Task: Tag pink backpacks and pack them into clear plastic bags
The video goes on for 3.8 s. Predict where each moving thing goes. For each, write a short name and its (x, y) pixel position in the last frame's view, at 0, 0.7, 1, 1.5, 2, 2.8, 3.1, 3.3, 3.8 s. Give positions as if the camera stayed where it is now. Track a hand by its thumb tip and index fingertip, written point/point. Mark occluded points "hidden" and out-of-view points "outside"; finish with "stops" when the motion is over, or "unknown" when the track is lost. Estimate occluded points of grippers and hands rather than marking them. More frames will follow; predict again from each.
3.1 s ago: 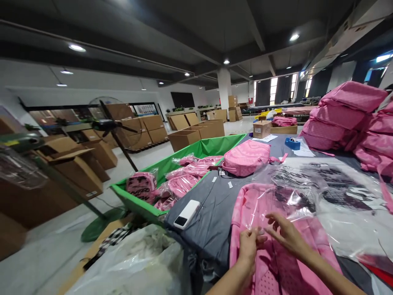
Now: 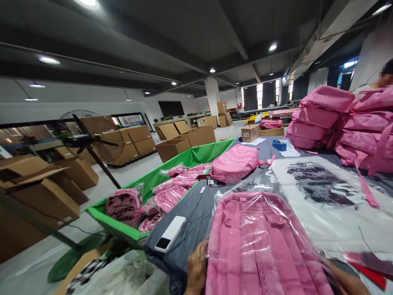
pink backpack: (261, 254) (262, 235) (262, 227) (262, 215) stops
clear plastic bag: (261, 246) (264, 245) (265, 245) (268, 245) (268, 241) stops

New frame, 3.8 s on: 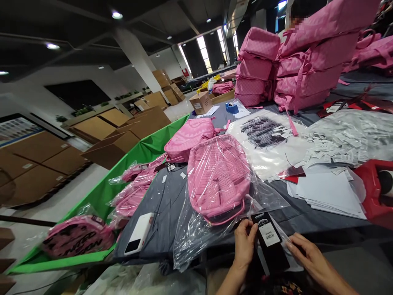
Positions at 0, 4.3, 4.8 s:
clear plastic bag: (220, 195) (229, 193) (226, 191)
left hand: (260, 223)/(256, 230) (178, 256)/(186, 249) (182, 224)/(182, 220)

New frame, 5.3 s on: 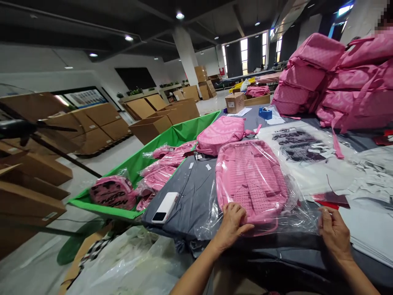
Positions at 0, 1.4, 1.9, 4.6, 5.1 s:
clear plastic bag: (254, 193) (252, 190) (252, 192) (247, 188) (249, 191)
left hand: (256, 226)/(246, 223) (253, 214)/(242, 218) (256, 214)/(244, 217) (226, 209)/(223, 208) (225, 210)/(227, 211)
right hand: (323, 209)/(318, 209) outside outside outside outside

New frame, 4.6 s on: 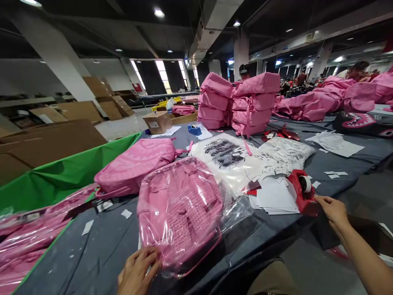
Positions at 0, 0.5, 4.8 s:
pink backpack: (180, 209) (186, 207) outside
clear plastic bag: (186, 213) (193, 212) outside
left hand: (162, 256)/(158, 257) (158, 260)/(163, 259) (131, 290)/(136, 273)
right hand: (314, 193)/(316, 198) (282, 207)/(288, 221) unknown

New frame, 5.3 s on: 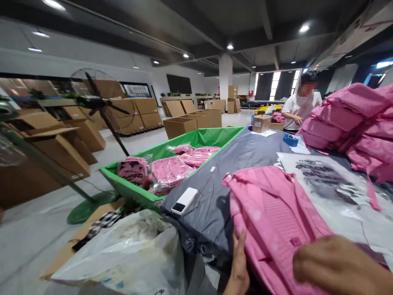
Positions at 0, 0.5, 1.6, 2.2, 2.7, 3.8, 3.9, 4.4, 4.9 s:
pink backpack: (279, 225) (260, 211) (256, 196) stops
black hang tag with barcode: outside outside outside outside outside (268, 267) (268, 267) outside hidden
translucent white paper sheet: hidden hidden outside outside outside (271, 271) (270, 271) (279, 268) outside
right hand: (301, 269)/(300, 269) (301, 287)/(288, 276) outside outside/(326, 294) outside (268, 255)/(267, 251) (268, 255)/(266, 250) (276, 246)/(275, 243) (259, 254)/(261, 257)

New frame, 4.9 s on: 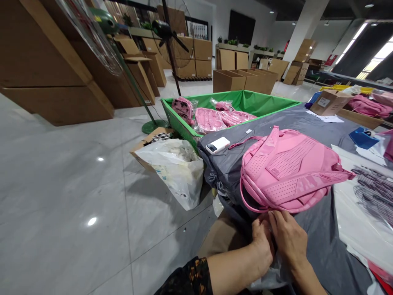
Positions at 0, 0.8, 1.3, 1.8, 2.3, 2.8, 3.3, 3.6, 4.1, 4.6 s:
translucent white paper sheet: (274, 270) (272, 273) (275, 263) (274, 269) (276, 276) (278, 275) (279, 260) (278, 250) (277, 257) (279, 256)
left hand: (266, 211)/(268, 217) (274, 217)/(273, 215) (276, 215)/(271, 218) (276, 216)/(274, 218) (277, 217)/(281, 222) (273, 223)/(273, 218) (284, 222)/(283, 220) (285, 222)/(281, 224) (283, 223)/(282, 216) (284, 223)/(280, 219)
right hand: (273, 214)/(271, 218) (277, 224)/(272, 221) (277, 215)/(282, 213) (279, 214)/(278, 217) (279, 226)/(274, 220) (280, 217)/(278, 219) (283, 215)/(277, 215) stops

